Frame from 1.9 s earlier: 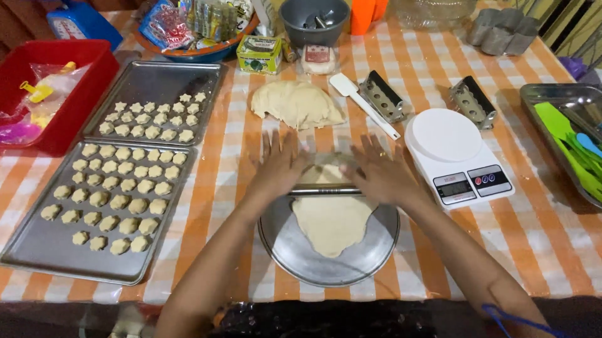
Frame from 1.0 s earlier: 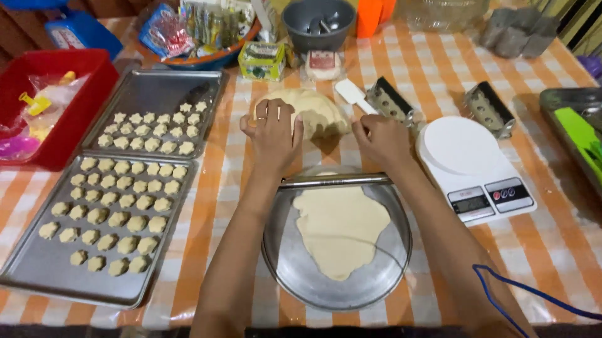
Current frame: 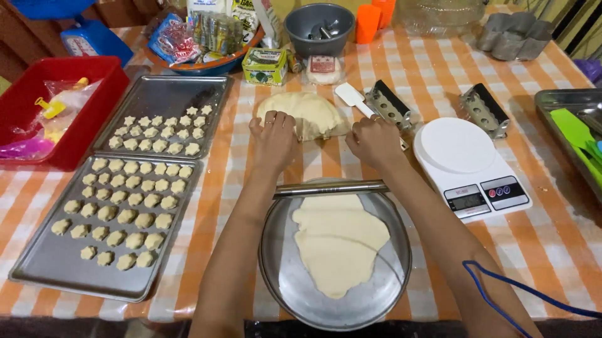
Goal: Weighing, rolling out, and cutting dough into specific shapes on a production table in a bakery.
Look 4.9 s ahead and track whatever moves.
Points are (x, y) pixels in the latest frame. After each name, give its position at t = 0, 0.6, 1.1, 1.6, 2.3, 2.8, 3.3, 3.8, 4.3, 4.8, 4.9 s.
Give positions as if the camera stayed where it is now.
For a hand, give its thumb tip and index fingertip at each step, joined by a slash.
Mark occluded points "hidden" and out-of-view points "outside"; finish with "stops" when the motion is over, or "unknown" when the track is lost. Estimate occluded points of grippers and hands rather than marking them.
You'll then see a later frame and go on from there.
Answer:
steel rolling pin: (331, 188) (332, 188) (330, 206) (335, 236) (329, 244) (335, 283) (335, 257) (336, 287) (335, 281) (334, 290) (335, 290)
left hand: (287, 133)/(291, 127) (286, 133)/(287, 124) (295, 190)/(287, 178) (304, 280)/(285, 226) (303, 223)/(300, 195) (300, 316)/(297, 271) (309, 250)/(292, 222) (311, 324)/(296, 275) (297, 260)/(291, 240) (293, 298)/(283, 264) (293, 296)/(283, 262)
right hand: (353, 133)/(363, 141) (358, 128)/(365, 136) (357, 190)/(364, 185) (360, 292)/(371, 226) (348, 236)/(356, 191) (352, 328)/(365, 265) (348, 264)/(363, 218) (366, 333)/(372, 277) (376, 264)/(378, 271) (363, 305)/(381, 256) (363, 307)/(380, 256)

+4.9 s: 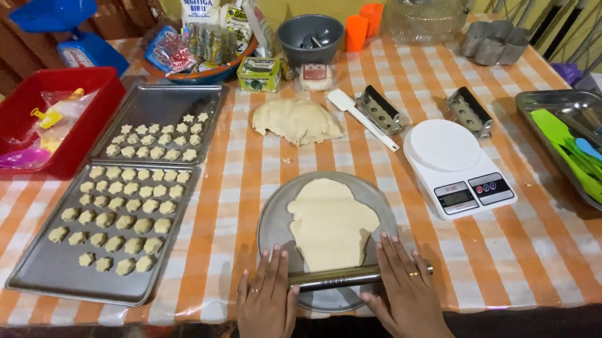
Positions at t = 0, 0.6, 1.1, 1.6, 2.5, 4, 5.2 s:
steel rolling pin: (335, 278) (335, 280) (331, 235) (333, 260) (336, 209) (358, 213) (367, 221)
left hand: (295, 286)/(285, 253) (308, 301)/(286, 262) (308, 233)/(286, 205) (297, 274)/(292, 245) (318, 242)/(309, 216) (361, 264)/(350, 222) (395, 285)/(391, 245)
right hand: (363, 294)/(377, 244) (367, 309)/(379, 253) (350, 241)/(363, 200) (363, 279)/(369, 238) (366, 177)/(353, 169) (354, 156)/(360, 161) (368, 176)/(366, 153)

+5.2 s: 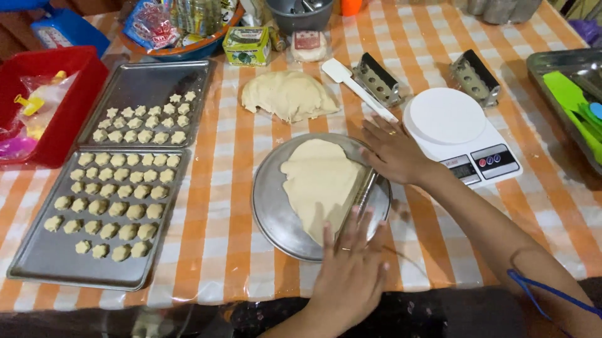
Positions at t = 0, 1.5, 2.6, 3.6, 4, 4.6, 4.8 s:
steel rolling pin: (359, 199) (361, 207) (287, 189) (264, 195) (265, 189) (219, 184) (223, 183)
metal multi-cookie cutter with black handle: (377, 80) (377, 80) (377, 80) (377, 80) (377, 80) (375, 77) (410, 25)
left hand: (387, 263)/(383, 223) (333, 247)/(333, 220) (296, 250)/(299, 215) (264, 249)/(264, 220) (312, 275)/(296, 221) (238, 235)/(231, 210) (283, 244)/(260, 209)
right hand: (361, 151)/(360, 127) (383, 162)/(388, 166) (260, 148)/(258, 120) (198, 145)/(201, 128) (212, 133)/(209, 117) (389, 76)/(389, 75) (430, 40)/(414, 34)

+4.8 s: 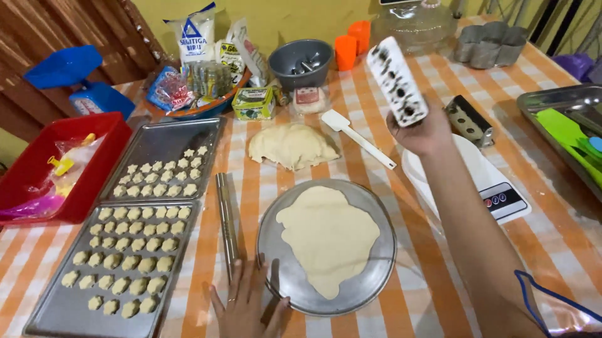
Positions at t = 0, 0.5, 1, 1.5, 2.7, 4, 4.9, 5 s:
round metal tray: (326, 246) (334, 236) (339, 229) stops
metal multi-cookie cutter with black handle: (397, 82) (399, 73) (356, 170) (339, 193) (296, 227) (347, 216) stops
left hand: (289, 297)/(264, 262) (342, 304)/(294, 264) (347, 230)/(326, 168) (329, 209)/(327, 174) (241, 181)/(245, 139) (356, 162)/(357, 157) (351, 173)/(357, 178) (346, 173)/(355, 172)
right hand: (416, 95)/(400, 90) (431, 72)/(415, 78) (362, 170)/(354, 155) (346, 185)/(336, 185) (326, 199)/(311, 130) (318, 197)/(321, 198) (330, 190)/(336, 181) (333, 190)/(338, 181)

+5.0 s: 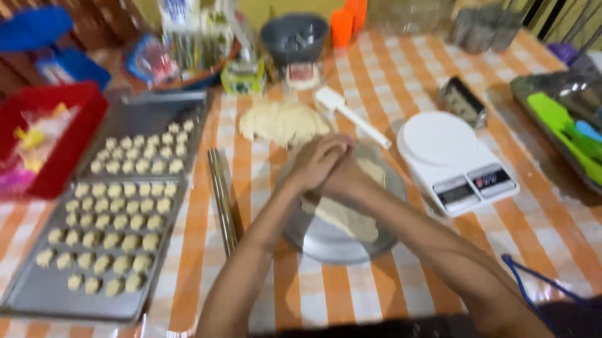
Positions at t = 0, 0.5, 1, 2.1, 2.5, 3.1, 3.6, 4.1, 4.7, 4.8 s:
metal multi-cookie cutter with black handle: (343, 188) (344, 188) (344, 190) (338, 189) (336, 190) (331, 186) (334, 191) (335, 194) stops
left hand: (344, 146)/(353, 147) (346, 140)/(353, 148) (352, 154)/(355, 155) (359, 132)/(359, 128) (323, 145)/(319, 123) (323, 239)/(291, 170) (303, 197)/(295, 201) (312, 210)/(303, 203) (286, 199)/(285, 198) (308, 200)/(293, 186)
right hand: (326, 168)/(331, 159) (310, 169)/(311, 161) (305, 184)/(317, 168) (315, 182)/(313, 144) (315, 177)/(317, 158) (314, 177)/(329, 181) (314, 173)/(327, 182) (310, 177)/(325, 185) (308, 179)/(323, 188) (308, 179)/(324, 190)

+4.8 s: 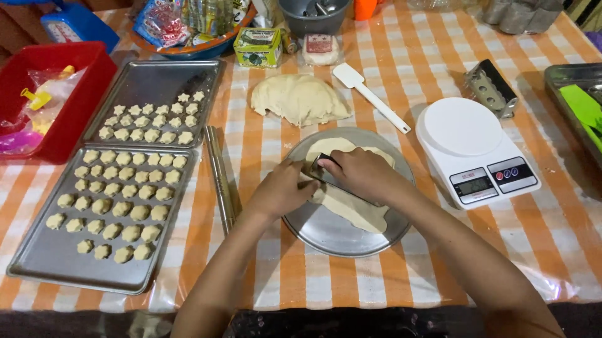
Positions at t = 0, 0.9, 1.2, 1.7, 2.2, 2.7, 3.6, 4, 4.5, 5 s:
rolled dough sheet: (352, 194) (350, 193) (353, 195) (352, 194) (354, 201) (357, 207) (369, 211) (373, 210) (389, 252) (358, 223)
metal multi-cookie cutter with black handle: (346, 180) (346, 180) (351, 181) (354, 180) (356, 180) (357, 186) (361, 192) (359, 190) (359, 190) (354, 190)
left hand: (321, 184)/(306, 167) (295, 158)/(306, 147) (307, 172)/(318, 156) (307, 132)/(303, 137) (351, 129)/(344, 103) (385, 121)/(361, 90) (382, 118)/(362, 91) (380, 122)/(356, 100) (382, 116)/(359, 96) (378, 258)/(374, 195)
right hand: (323, 162)/(337, 173) (322, 161)/(337, 176) (325, 161)/(338, 177) (328, 163)/(338, 174) (337, 148)/(332, 135) (348, 127)/(350, 124) (365, 175)/(383, 179) (404, 198)/(392, 181) (434, 285)/(414, 265) (373, 215)/(343, 198)

